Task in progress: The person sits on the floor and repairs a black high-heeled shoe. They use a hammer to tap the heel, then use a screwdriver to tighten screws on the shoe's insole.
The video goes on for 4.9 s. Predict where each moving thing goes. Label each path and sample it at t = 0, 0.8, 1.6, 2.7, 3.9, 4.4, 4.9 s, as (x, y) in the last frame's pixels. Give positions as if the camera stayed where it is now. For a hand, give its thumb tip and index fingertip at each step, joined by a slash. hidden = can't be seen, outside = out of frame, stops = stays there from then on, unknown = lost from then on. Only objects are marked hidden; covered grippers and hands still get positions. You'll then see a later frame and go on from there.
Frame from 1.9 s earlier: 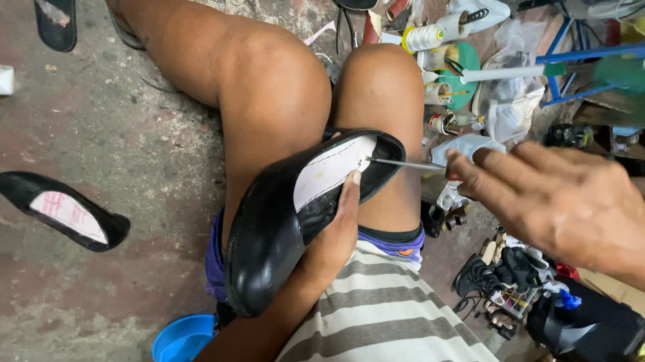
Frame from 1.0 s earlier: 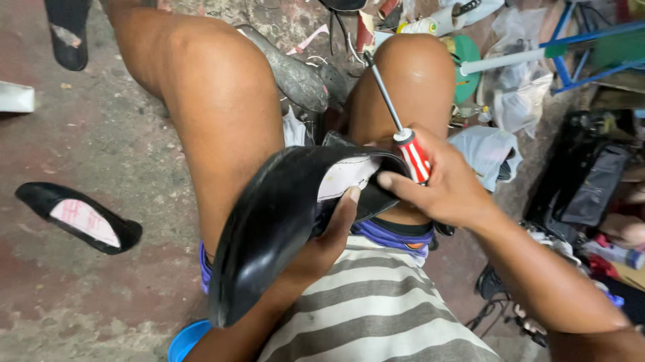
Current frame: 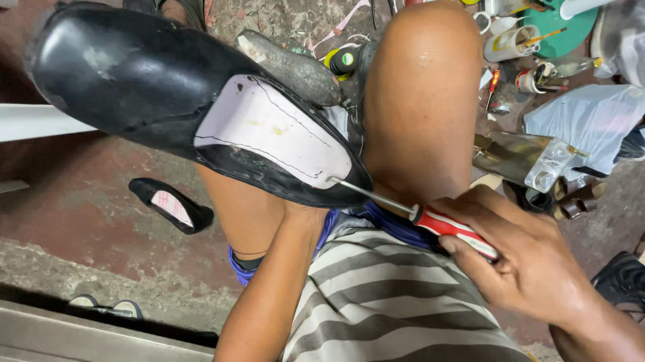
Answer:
black high-heeled shoe with pale insole: (202, 113) (216, 121) (212, 115) (223, 121) (237, 121) (250, 119) (244, 114)
screwdriver with American flag handle: (421, 216) (429, 213) (449, 206) (433, 185) (443, 185) (438, 183) (443, 181)
left hand: (303, 143)/(315, 125) (305, 149)/(316, 131) (308, 149)/(316, 130) (319, 149)/(321, 129) (321, 147)/(324, 126) (323, 149)/(327, 127) (322, 150)/(329, 128)
right hand: (451, 244)/(441, 205) (462, 244)/(443, 205) (478, 245)/(490, 193) (454, 232)/(474, 177) (470, 222)/(466, 171) (469, 215)/(481, 166) (464, 230)/(493, 154)

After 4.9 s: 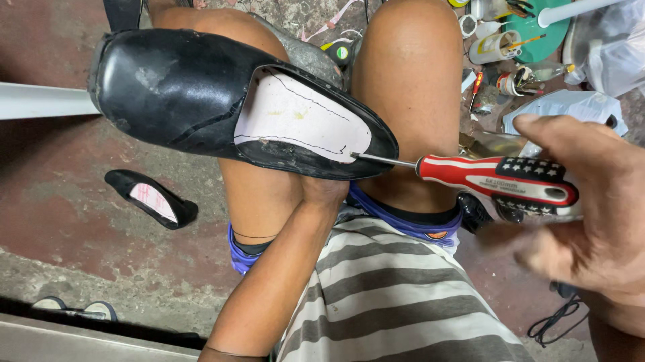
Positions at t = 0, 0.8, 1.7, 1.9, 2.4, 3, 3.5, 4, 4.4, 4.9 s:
black high-heeled shoe with pale insole: (242, 108) (243, 111) (219, 115) (221, 114) (221, 110) (224, 127) (278, 112) (281, 98) (238, 101) (214, 130)
screwdriver with American flag handle: (462, 174) (467, 177) (448, 195) (443, 188) (457, 186) hidden hidden hidden (447, 159) (569, 130)
left hand: (322, 146)/(327, 124) (319, 146)/(327, 124) (310, 129)/(325, 109) (312, 127)/(321, 105) (324, 139)/(325, 118) (327, 142)/(335, 124) (327, 143)/(340, 128) (324, 144)/(340, 128) (317, 138)/(330, 122) (306, 124)/(317, 98)
right hand: (482, 222)/(512, 148) (497, 207)/(507, 156) (471, 245)/(482, 192) (451, 210)/(471, 175) (484, 231)/(483, 186) (412, 199)/(401, 176) (371, 189)/(369, 159) (363, 183)/(370, 157) (394, 160)/(408, 118) (505, 113)/(523, 74)

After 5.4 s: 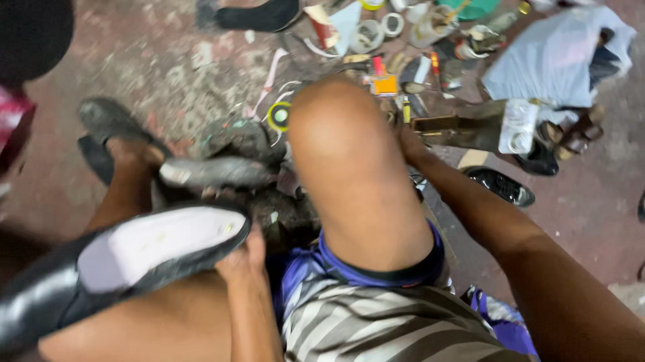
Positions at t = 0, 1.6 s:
right hand: (385, 143)/(390, 140) (345, 119)/(350, 116)

